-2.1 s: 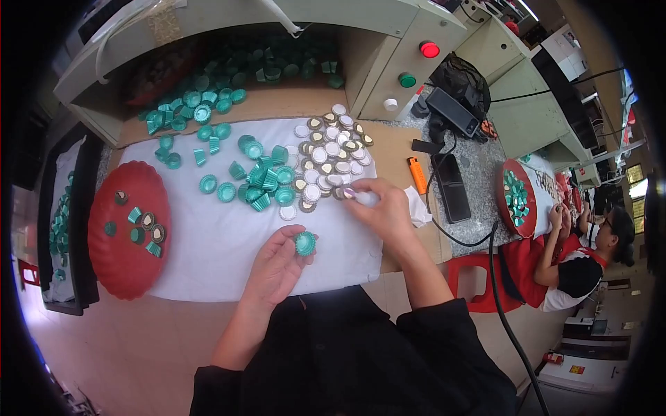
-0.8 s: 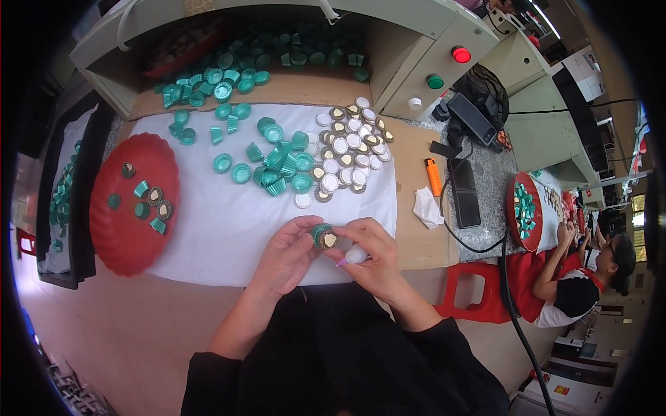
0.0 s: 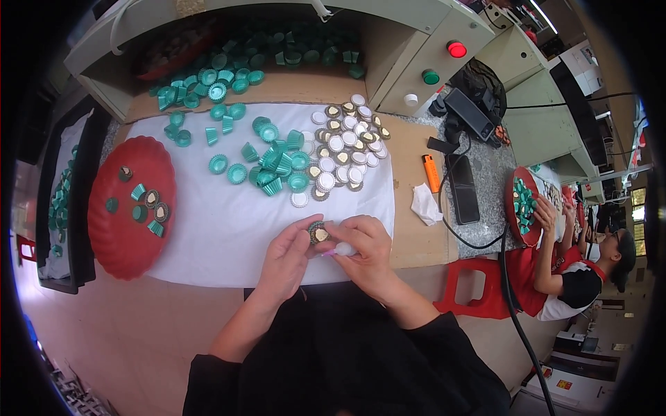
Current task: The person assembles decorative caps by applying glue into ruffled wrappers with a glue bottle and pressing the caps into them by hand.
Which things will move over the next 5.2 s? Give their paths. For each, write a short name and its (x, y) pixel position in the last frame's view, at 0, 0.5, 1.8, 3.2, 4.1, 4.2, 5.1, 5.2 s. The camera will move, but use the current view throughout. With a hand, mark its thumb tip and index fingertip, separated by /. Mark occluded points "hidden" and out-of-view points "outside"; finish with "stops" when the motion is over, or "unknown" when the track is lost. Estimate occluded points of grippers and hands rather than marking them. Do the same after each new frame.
glue bottle with pink nozzle: (344, 249) (349, 232) (355, 231) (357, 226) (378, 216) (377, 219) (354, 234) (355, 234)
teal ruffled wrapper: (316, 231) (310, 226) (317, 229) (119, 195) stops
round cap with gold heart: (321, 235) (310, 231) (315, 232) (119, 193) stops
teal ruffled wrapper: (236, 174) (236, 174) (236, 174) (265, 219) (298, 223) (301, 221) (306, 222) (307, 222)
left hand: (312, 234)/(322, 218) (316, 234)/(322, 220) (317, 235)/(316, 216) (286, 226)/(268, 203) (294, 237)/(299, 206) (291, 230)/(301, 207) (292, 225)/(306, 212) (292, 225)/(306, 212)
right hand: (331, 250)/(333, 228) (326, 237)/(324, 220) (331, 234)/(327, 228) (363, 221)/(356, 212) (377, 224)/(378, 206) (369, 227)/(375, 210) (340, 241)/(357, 223) (342, 241)/(357, 222)

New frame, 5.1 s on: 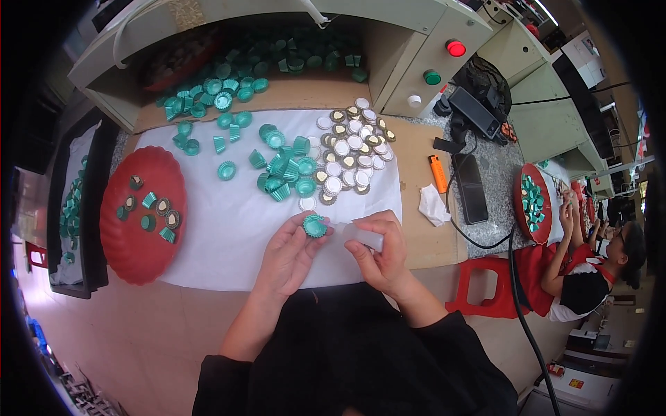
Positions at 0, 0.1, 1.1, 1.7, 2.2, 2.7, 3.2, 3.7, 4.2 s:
glue bottle with pink nozzle: (361, 237) (361, 236) (372, 235) (367, 227) (368, 224) (364, 213) (402, 192) (380, 181) (376, 211)
round cap with gold heart: hidden hidden hidden hidden hidden hidden (363, 178) (363, 177) (360, 222)
right hand: (348, 244)/(363, 225) (350, 244)/(363, 225) (360, 242)/(376, 222) (357, 231)/(367, 219) (356, 227)/(362, 217) (349, 224)/(357, 207) (414, 193)/(396, 181) (369, 188)/(372, 174) (372, 217)/(365, 208)

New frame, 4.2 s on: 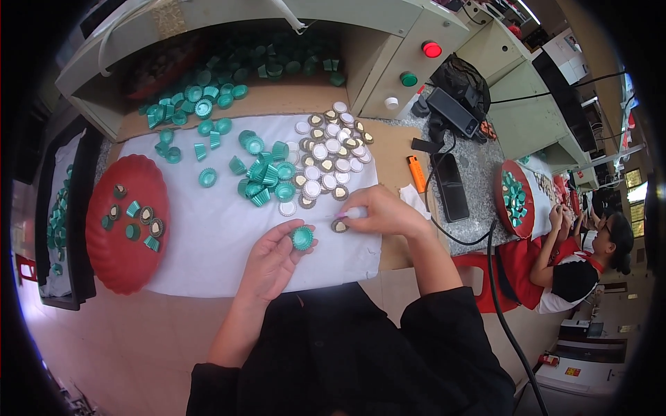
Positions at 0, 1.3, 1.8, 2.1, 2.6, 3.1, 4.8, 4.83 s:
glue bottle with pink nozzle: (355, 213) (346, 250) (338, 256) (336, 258) (333, 257) (341, 239) (335, 236) (334, 236)
round cap with gold heart: (339, 225) (319, 241) (312, 245) (311, 246) (310, 244) (301, 240) stops
left hand: (287, 240)/(301, 225) (303, 253)/(306, 231) (297, 245)/(306, 229) (297, 245)/(308, 229) (299, 245)/(309, 229) (305, 241)/(307, 228) stops
right hand: (351, 219)/(345, 211) (330, 258)/(325, 230) (328, 262)/(318, 233) (329, 263)/(317, 234) (327, 263)/(318, 235) (320, 249)/(315, 230) (315, 242)/(312, 238) (314, 243)/(312, 237)

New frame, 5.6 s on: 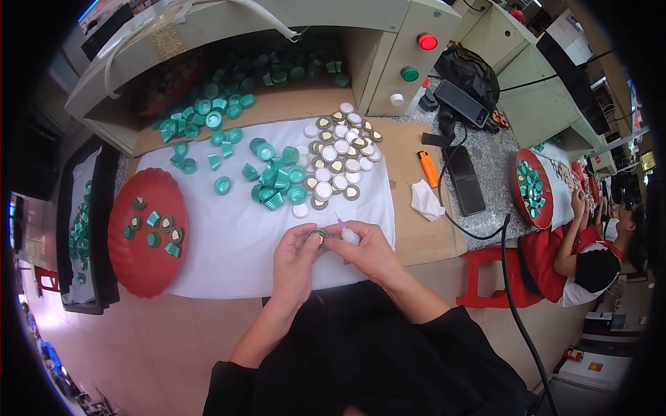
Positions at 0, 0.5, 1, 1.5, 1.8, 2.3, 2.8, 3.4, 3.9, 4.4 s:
glue bottle with pink nozzle: (350, 236) (348, 233) (347, 232) (350, 235) (360, 219) (377, 221) (355, 238) stops
teal ruffled wrapper: (317, 237) (320, 239) (151, 234) (154, 229) stops
teal ruffled wrapper: (222, 185) (222, 185) (222, 185) (234, 201) (292, 241) (310, 233) (306, 230) (308, 231) stops
left hand: (316, 237)/(317, 227) (319, 240)/(320, 230) (155, 231)/(147, 223) (242, 206)/(229, 193) (306, 247)/(296, 228) (296, 232)/(311, 217) stops
right hand: (331, 243)/(326, 235) (328, 242)/(328, 236) (339, 229)/(337, 225) (346, 229)/(342, 225) (357, 233)/(360, 207) (375, 225)/(377, 212) (343, 247)/(356, 228) stops

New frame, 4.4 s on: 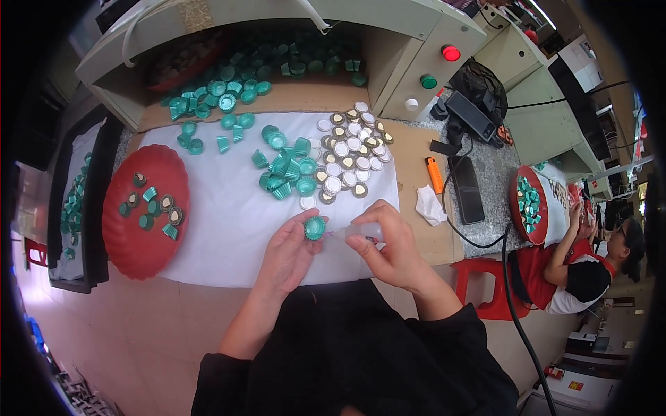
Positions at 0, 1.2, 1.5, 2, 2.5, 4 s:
glue bottle with pink nozzle: (363, 232) (362, 217) (362, 208) (394, 196) (379, 188) (361, 246)
round cap with gold heart: (359, 190) (359, 190) (359, 190) (359, 190) (358, 190) (335, 236)
left hand: (299, 224)/(316, 213) (300, 225)/(318, 216) (302, 225)/(319, 216) (298, 227)/(315, 217) (300, 228)/(316, 218) (316, 240)/(324, 220)
right hand: (353, 242)/(362, 223) (351, 224)/(355, 214) (352, 221)/(356, 203) (399, 193)/(391, 181) (367, 196)/(380, 191) (345, 253)/(342, 225)

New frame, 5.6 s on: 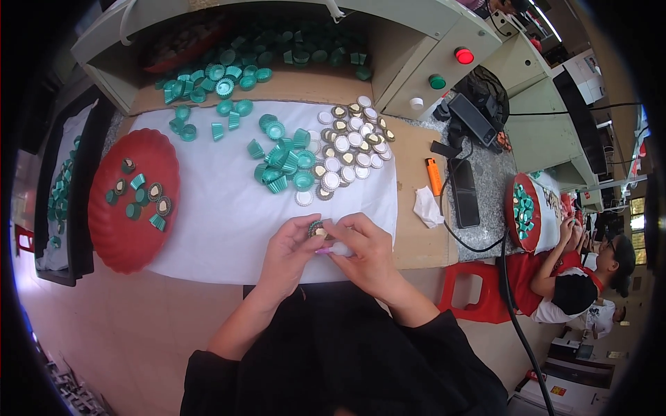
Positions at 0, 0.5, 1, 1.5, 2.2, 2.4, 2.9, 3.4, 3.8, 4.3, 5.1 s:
glue bottle with pink nozzle: (341, 248) (355, 231) (351, 228) (349, 231) (349, 231) (349, 229) (352, 227) (350, 229) (349, 230) (354, 235) (376, 219)
teal ruffled wrapper: (315, 229) (317, 229) (317, 233) (317, 226) (323, 235) (322, 232) (322, 230) (312, 233) (250, 222) (166, 206) (166, 206)
round cap with gold heart: (319, 233) (317, 232) (317, 238) (316, 229) (321, 239) (320, 235) (320, 233) (311, 236) (249, 224) (165, 206) (165, 206)
teal ruffled wrapper: (261, 173) (261, 173) (261, 173) (261, 173) (261, 173) (261, 173) (261, 173) (261, 173) (261, 173) (264, 207) (302, 226)
left hand: (318, 238)/(322, 217) (320, 235)/(322, 222) (321, 239)/(324, 229) (316, 230)/(316, 218) (318, 239)/(322, 226) (320, 235)/(323, 223) (322, 235)/(324, 222) (305, 231)/(301, 217) (200, 196)/(191, 175) (268, 222)/(257, 195) (284, 220)/(306, 208)
right hand: (333, 253)/(330, 227) (331, 237)/(329, 223) (330, 238)/(324, 233) (328, 235)/(324, 226) (327, 237)/(324, 231) (327, 235)/(323, 229) (333, 231)/(327, 226) (330, 236)/(327, 228) (335, 231)/(333, 223) (351, 233)/(349, 222) (376, 224)/(376, 210)

